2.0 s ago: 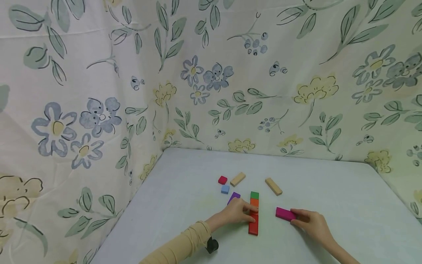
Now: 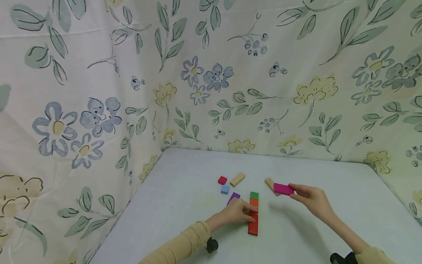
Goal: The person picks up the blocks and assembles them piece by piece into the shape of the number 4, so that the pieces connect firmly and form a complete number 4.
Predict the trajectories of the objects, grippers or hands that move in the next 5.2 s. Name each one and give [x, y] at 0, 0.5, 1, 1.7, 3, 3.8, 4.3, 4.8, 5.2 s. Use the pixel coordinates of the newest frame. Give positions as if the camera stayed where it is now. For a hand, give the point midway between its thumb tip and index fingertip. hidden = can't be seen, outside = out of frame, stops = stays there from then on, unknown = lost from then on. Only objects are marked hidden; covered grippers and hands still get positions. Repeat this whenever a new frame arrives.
magenta rectangular block: [284, 189] [281, 185] [278, 183] [273, 189] [268, 197] stops
right hand: [291, 192] [288, 188] [285, 185] [279, 191] [273, 199] stops

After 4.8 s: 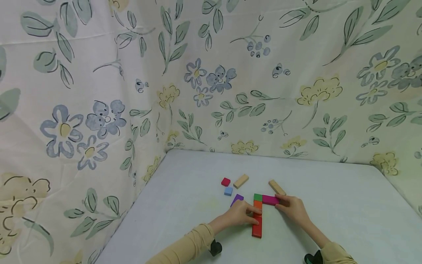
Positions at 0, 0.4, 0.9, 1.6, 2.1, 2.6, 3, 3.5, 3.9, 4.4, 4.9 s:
right hand: [277, 202] [277, 202] [276, 201] [275, 198] [277, 195] [284, 189] [284, 186] [282, 191] [281, 189] [278, 190] [278, 191]

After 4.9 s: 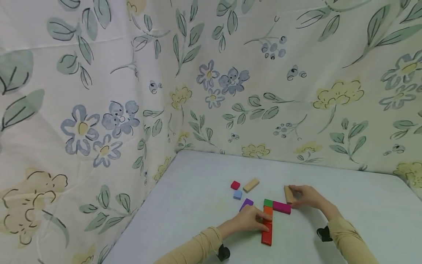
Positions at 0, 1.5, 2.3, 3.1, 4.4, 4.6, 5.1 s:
plain wooden rectangular block: [289, 194] [293, 183] [280, 175] [272, 177] [270, 187] stops
right hand: [290, 198] [295, 185] [283, 178] [274, 179] [271, 190] stops

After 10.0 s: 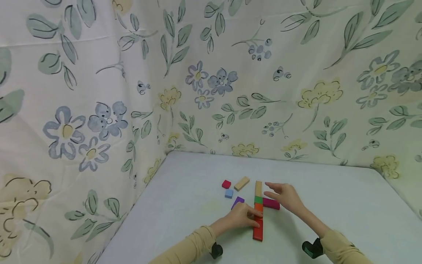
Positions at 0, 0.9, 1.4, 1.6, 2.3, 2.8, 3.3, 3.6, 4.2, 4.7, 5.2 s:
left hand: [262, 223] [263, 223] [262, 223] [262, 223] [263, 224] [262, 224] [261, 214] [251, 205] [239, 197] [238, 206] [240, 208]
right hand: [265, 190] [262, 204] [261, 206] stops

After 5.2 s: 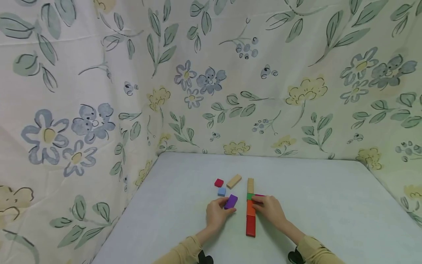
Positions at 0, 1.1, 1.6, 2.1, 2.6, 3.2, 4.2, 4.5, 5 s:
purple rectangular block: [231, 202] [229, 195] [232, 185] [236, 183] [238, 192] [238, 195] stops
left hand: [232, 205] [228, 198] [231, 187] [235, 184] [237, 193] [237, 195] stops

